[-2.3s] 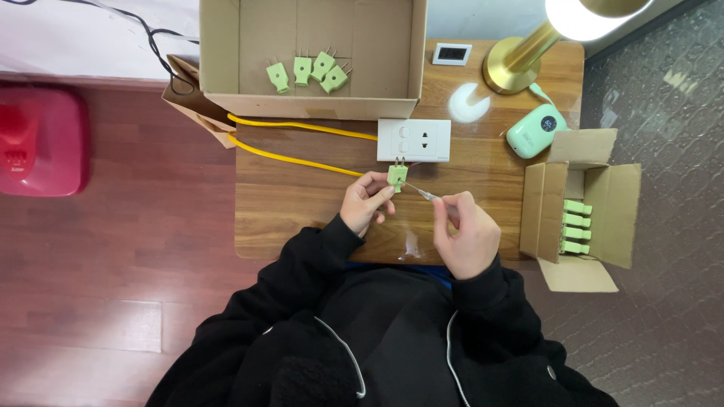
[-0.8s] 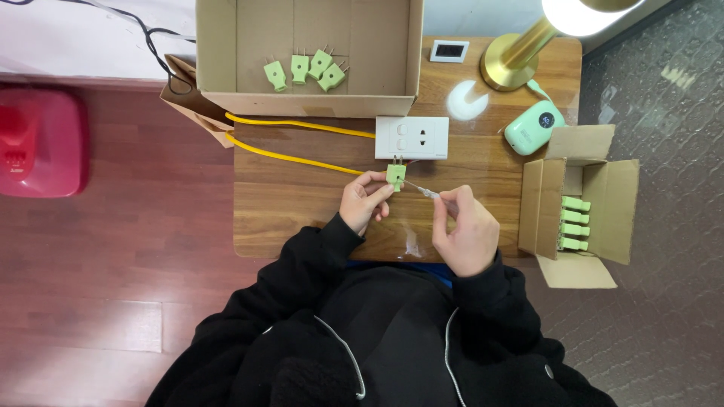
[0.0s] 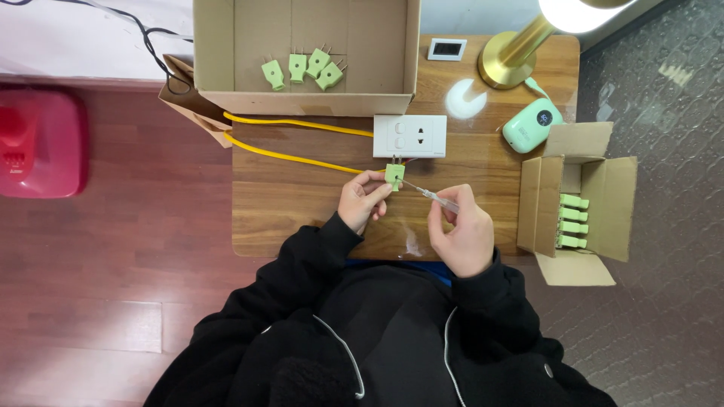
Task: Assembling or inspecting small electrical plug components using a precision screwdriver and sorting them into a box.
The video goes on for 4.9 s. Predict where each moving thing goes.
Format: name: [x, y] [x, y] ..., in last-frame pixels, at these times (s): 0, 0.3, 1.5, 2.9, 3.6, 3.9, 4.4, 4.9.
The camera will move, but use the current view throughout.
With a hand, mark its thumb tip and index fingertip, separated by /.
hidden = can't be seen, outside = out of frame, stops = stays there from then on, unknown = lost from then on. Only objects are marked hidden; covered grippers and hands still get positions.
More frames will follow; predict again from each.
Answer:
clear-handled screwdriver: [432, 196] [427, 193] [449, 183] [449, 150] [437, 151] stops
left hand: [391, 185]/[390, 178] [391, 185]/[390, 178] [387, 180]/[388, 173] [390, 181]/[384, 169] [487, 98]/[489, 82] [469, 105]/[472, 107] [478, 106]/[482, 103] [404, 161]/[411, 155]
right hand: [435, 204]/[439, 200] [433, 201]/[437, 199] [466, 194]/[473, 195] [454, 152]/[456, 146] [439, 123]/[443, 114] [453, 130]/[458, 119] [435, 124]/[442, 109] [444, 119]/[447, 108]

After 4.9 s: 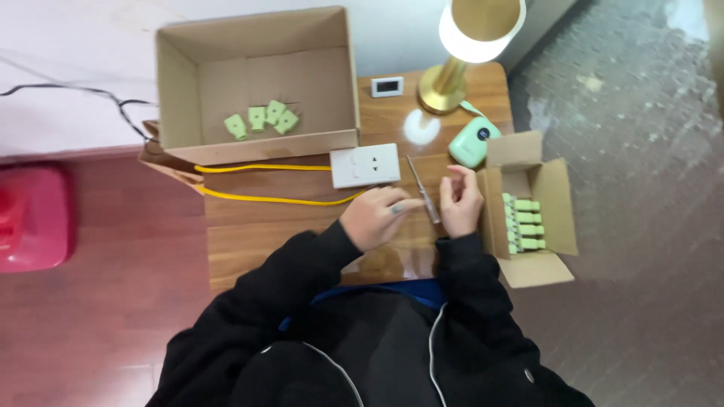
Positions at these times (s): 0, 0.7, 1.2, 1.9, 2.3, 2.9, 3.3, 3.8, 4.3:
clear-handled screwdriver: [424, 193] [424, 193] [424, 193] [424, 193] [424, 193] [424, 193] [422, 193] [427, 189] [340, 143]
light green two-pin plug: [235, 125] [235, 125] [285, 107] [345, 173] [371, 203] [391, 227] [387, 223] stops
left hand: [409, 212]/[415, 207] [286, 109]/[284, 110] [295, 111]/[291, 105] [364, 193]/[370, 171] [396, 238]/[401, 230] [402, 240]/[413, 233] [396, 242]/[398, 221] stops
right hand: [446, 179]/[449, 170] [478, 203]/[480, 196] [484, 209]/[485, 203] [484, 219]/[486, 214] [486, 214]/[487, 208] [486, 213]/[486, 208] [468, 232]/[473, 229] [468, 229]/[479, 236] [431, 226]/[439, 224]

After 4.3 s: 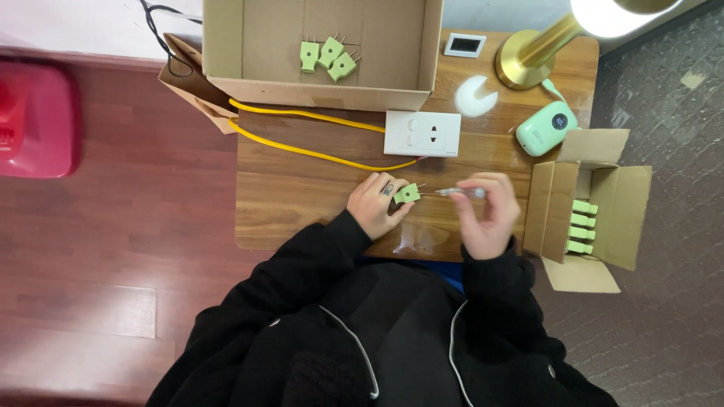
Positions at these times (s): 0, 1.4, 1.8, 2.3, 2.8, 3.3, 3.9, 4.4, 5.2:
clear-handled screwdriver: [455, 192] [428, 197] [426, 198] [431, 199] [427, 198] [428, 195] [429, 199] [430, 198] [430, 210]
right hand: [452, 188]/[460, 185] [428, 194]/[419, 192] [416, 198]/[429, 193] [413, 200]/[431, 191] [410, 207]/[430, 188] [430, 193]/[421, 179] [419, 200]/[422, 179] [433, 191]/[419, 173] [411, 210]/[430, 193]

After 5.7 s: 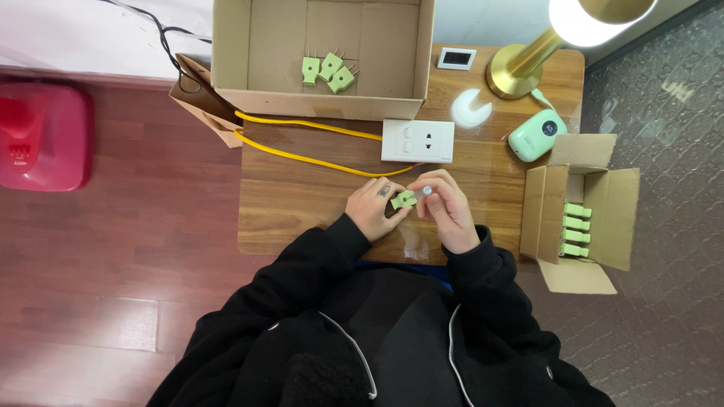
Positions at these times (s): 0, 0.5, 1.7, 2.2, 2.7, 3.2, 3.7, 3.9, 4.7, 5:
clear-handled screwdriver: [420, 194] [419, 198] [421, 201] [425, 200] [419, 195] [422, 196] [433, 195] [484, 190] [479, 170] [478, 168]
right hand: [433, 191]/[411, 188] [421, 196]/[412, 193] [413, 203]/[420, 195] [408, 207]/[429, 192] [424, 196]/[414, 176] [419, 197]/[417, 183] [433, 194]/[436, 179] [485, 195]/[497, 187] [484, 192]/[490, 184] [441, 195]/[438, 186]

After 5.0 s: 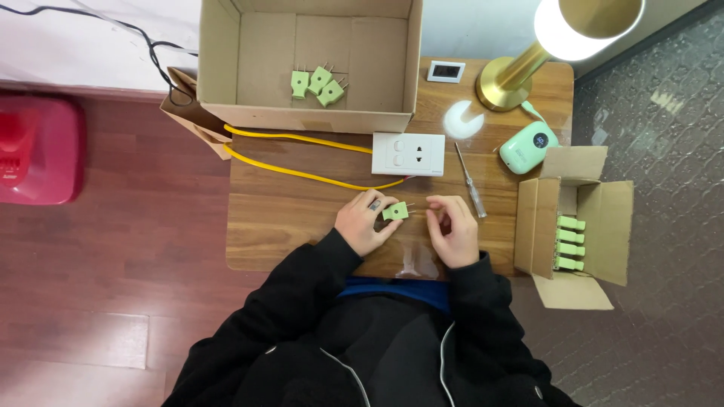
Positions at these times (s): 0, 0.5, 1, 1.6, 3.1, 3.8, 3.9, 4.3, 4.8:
left hand: [398, 221]/[395, 204] [394, 223]/[392, 205] [391, 234]/[390, 214] [391, 233]/[392, 213] stops
right hand: [432, 210]/[428, 201] [430, 204]/[427, 194] [406, 227]/[407, 209] [401, 231]/[402, 213] [433, 202]/[430, 195] [433, 202]/[431, 194] [426, 208]/[424, 203] [413, 218]/[413, 220] [423, 208]/[425, 211]

